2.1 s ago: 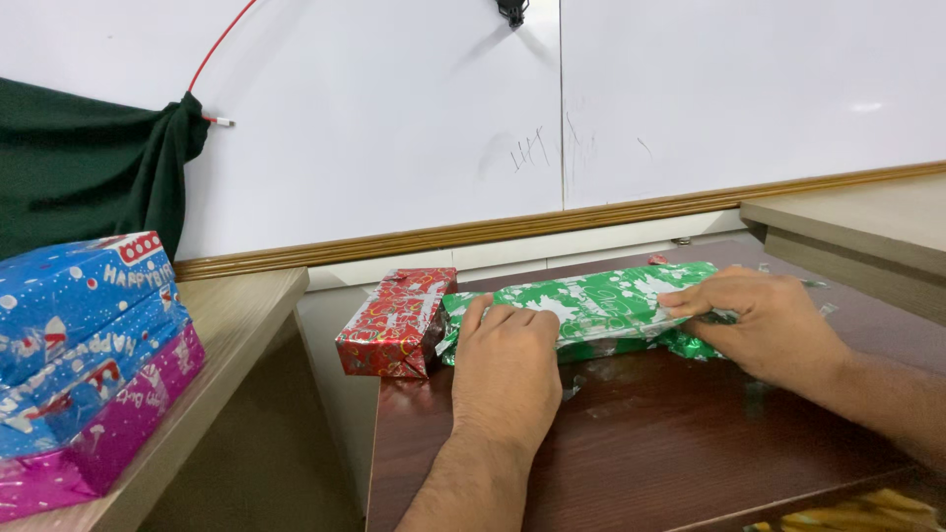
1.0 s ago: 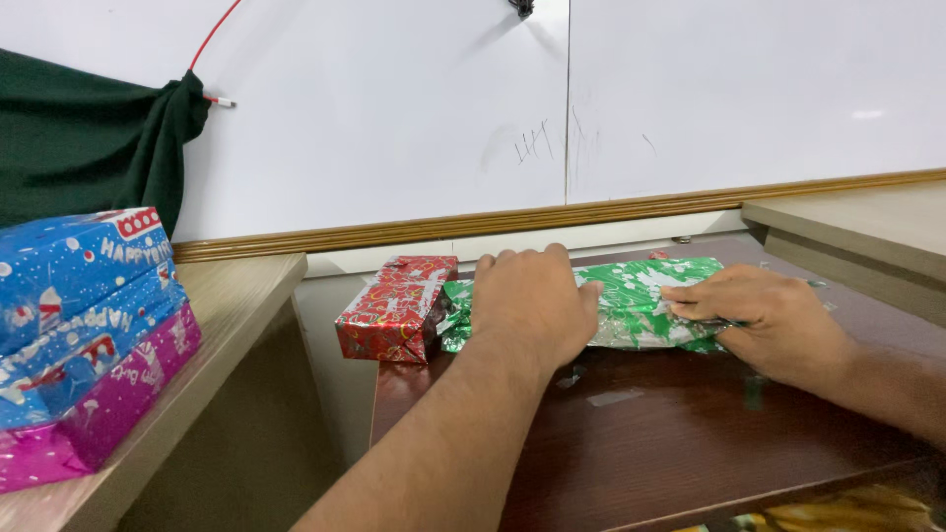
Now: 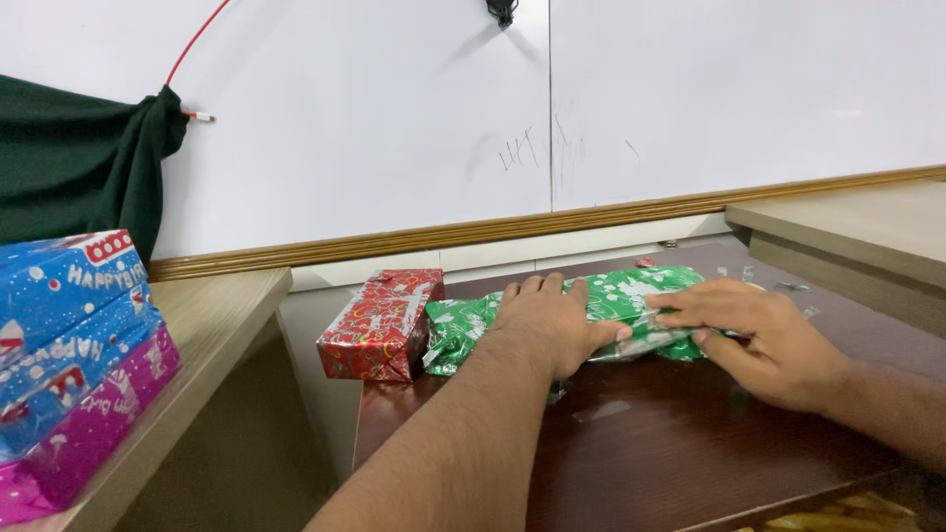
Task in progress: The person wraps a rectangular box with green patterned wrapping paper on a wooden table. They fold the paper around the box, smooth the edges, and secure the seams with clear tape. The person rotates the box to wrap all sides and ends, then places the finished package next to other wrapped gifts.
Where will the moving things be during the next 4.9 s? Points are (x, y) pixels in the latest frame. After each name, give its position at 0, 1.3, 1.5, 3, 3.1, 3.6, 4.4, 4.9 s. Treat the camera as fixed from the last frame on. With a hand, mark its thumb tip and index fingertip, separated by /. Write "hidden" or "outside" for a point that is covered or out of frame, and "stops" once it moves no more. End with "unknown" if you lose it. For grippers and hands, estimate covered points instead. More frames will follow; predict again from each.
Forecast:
right hand: (702, 336)/(664, 325) (701, 302)/(720, 273) (704, 299)/(718, 257) (589, 340)/(585, 280) (589, 341)/(586, 281) (591, 352)/(576, 272) (598, 371)/(583, 277) (590, 325)/(574, 279)

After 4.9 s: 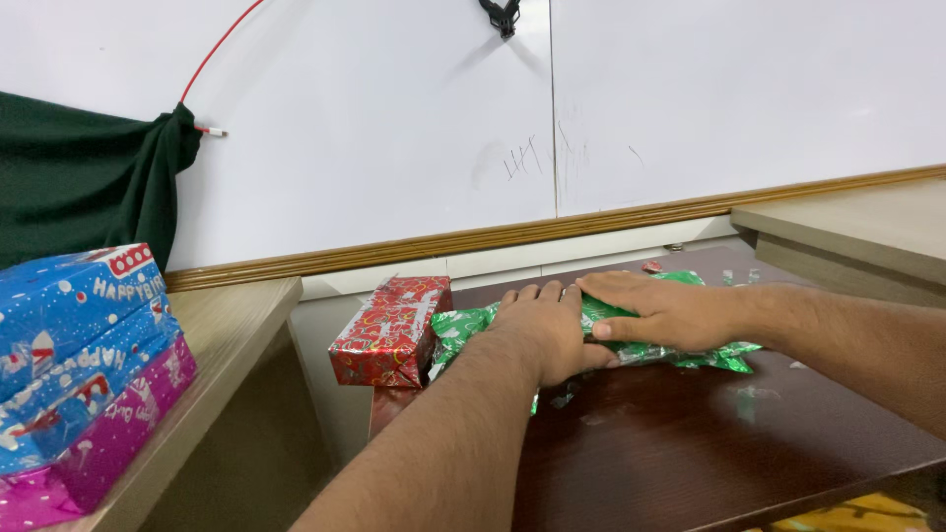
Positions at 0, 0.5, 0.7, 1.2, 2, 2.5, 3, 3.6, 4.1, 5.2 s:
box in green patterned wrapping paper: (581, 324) (563, 315) (551, 316) stops
left hand: (621, 363)/(573, 292) (612, 356)/(557, 284) (598, 347)/(536, 285) (589, 345)/(519, 289) stops
right hand: (597, 328)/(581, 282) (622, 342)/(589, 280) (661, 313)/(648, 277) (641, 366)/(614, 353) (632, 364)/(610, 353) (642, 362)/(610, 346) (632, 358)/(614, 344) (624, 358)/(624, 357) (615, 360)/(618, 355) (617, 366)/(613, 353)

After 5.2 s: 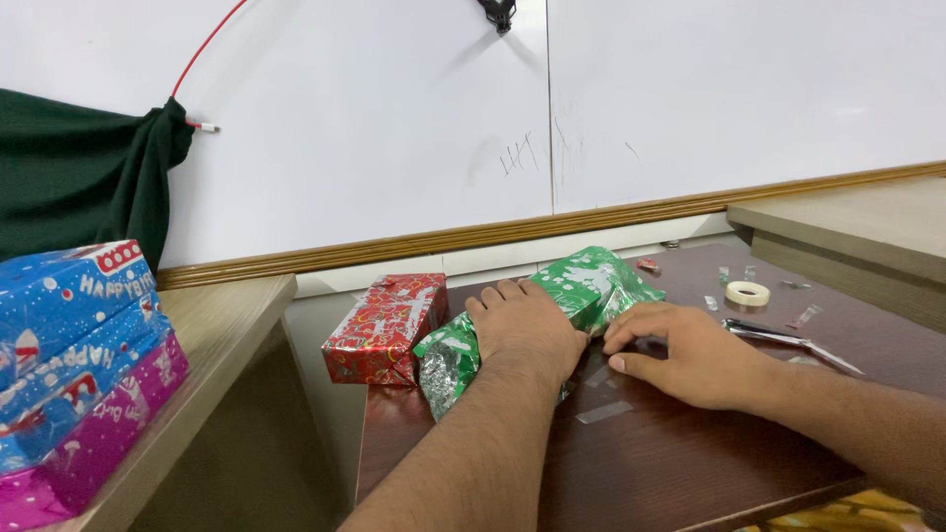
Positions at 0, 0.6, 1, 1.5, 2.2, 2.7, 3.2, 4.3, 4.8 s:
box in green patterned wrapping paper: (541, 316) (541, 315) (541, 315) (539, 315) (535, 321) (545, 329) (597, 298) (589, 297) (576, 297)
strip of clear tape: (599, 377) (603, 370) (613, 356) (605, 310) (611, 305) (617, 298) (623, 256) (624, 268) (622, 269)
left hand: (589, 340)/(515, 291) (586, 339)/(515, 288) (571, 337)/(517, 289) (584, 345)/(518, 293) (582, 353)/(525, 290) (593, 359)/(518, 312) (637, 288)/(556, 296) (630, 285)/(591, 293) (617, 280)/(579, 295)
right hand: (612, 365)/(607, 352) (621, 358)/(623, 362) (617, 341)/(609, 368) (640, 282)/(622, 297) (628, 298)/(638, 300) (634, 291)/(622, 289) (638, 249)/(634, 254) (627, 253)/(634, 275) (632, 249)/(609, 269)

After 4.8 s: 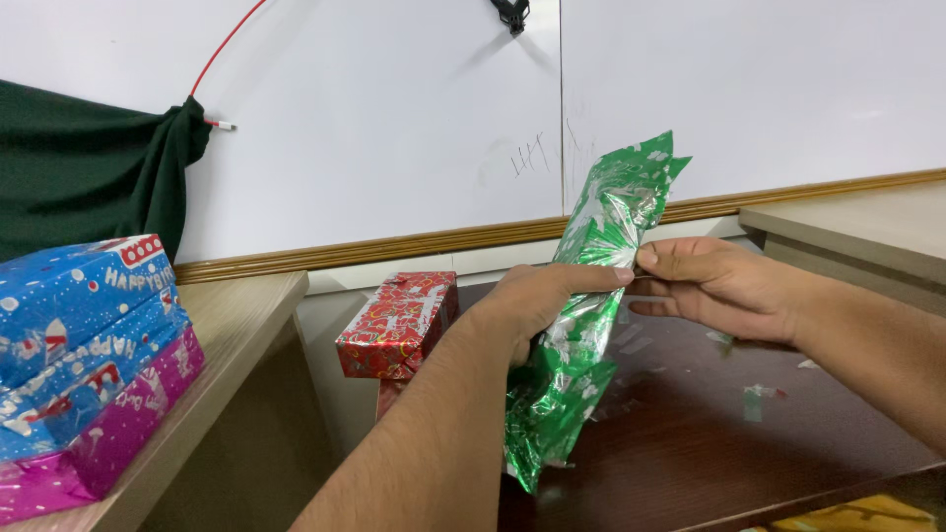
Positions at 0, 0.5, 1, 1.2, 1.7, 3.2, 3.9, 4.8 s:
box in green patterned wrapping paper: (585, 296) (584, 296) (595, 297) (596, 297) (577, 296) (594, 296) (615, 320) (621, 302)
strip of clear tape: (633, 269) (630, 266) (641, 267) (642, 267) (648, 218) (634, 286) hidden hidden
left hand: (627, 279)/(589, 294) (622, 277)/(594, 293) (631, 283)/(589, 300) (631, 285)/(594, 306) (614, 281)/(579, 298) (622, 297)/(605, 313) (662, 327)/(592, 308) (650, 332)/(571, 289)
right hand: (643, 249)/(619, 268) (644, 244)/(628, 267) (653, 250)/(667, 271) (651, 245)/(667, 273) (666, 221)/(671, 229) (637, 281)/(633, 298) (661, 287)/(629, 299) (697, 249)/(642, 272)

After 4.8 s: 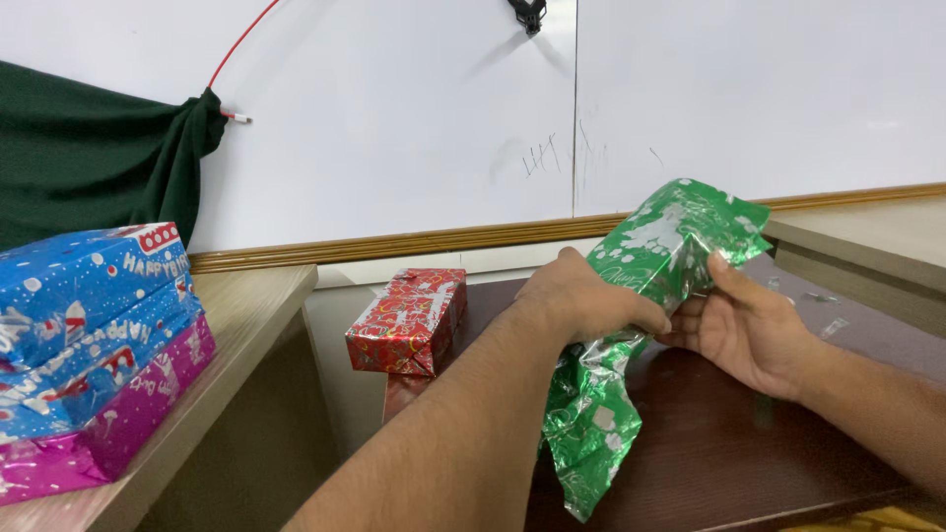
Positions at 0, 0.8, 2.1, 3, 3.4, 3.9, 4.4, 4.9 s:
box in green patterned wrapping paper: (633, 303) (608, 280) (589, 294) stops
left hand: (663, 332)/(583, 288) (574, 350)/(562, 274) (567, 353)/(559, 305) (554, 352)/(564, 322) (559, 352)/(561, 330) (573, 345)/(563, 326) stops
right hand: (712, 251)/(654, 273) (677, 265)/(667, 275) (626, 369)/(606, 352) (640, 357)/(613, 343) (626, 360)/(609, 352) (620, 358)/(613, 363) (620, 354)/(612, 356) (611, 353)/(612, 348)

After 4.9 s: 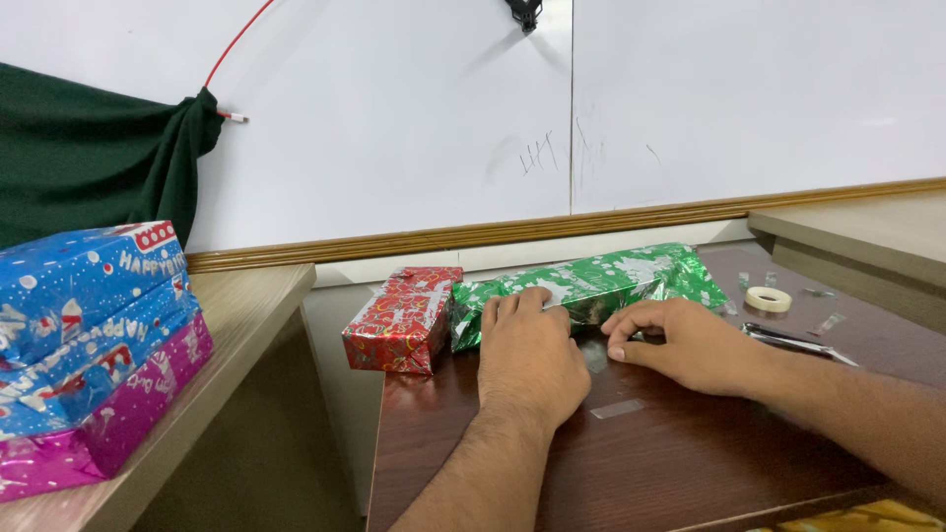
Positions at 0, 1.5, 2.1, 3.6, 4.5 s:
strip of clear tape: (596, 356) (621, 338) (614, 354) (614, 350) (641, 320)
left hand: (568, 345)/(558, 326) (607, 362)/(600, 328) (606, 364)/(603, 351) (595, 359)/(597, 343) (569, 311)/(523, 263)
right hand: (607, 353)/(608, 349) (630, 331)/(621, 321) (624, 352)/(615, 331) (629, 353)/(626, 362) (656, 302)/(648, 286)

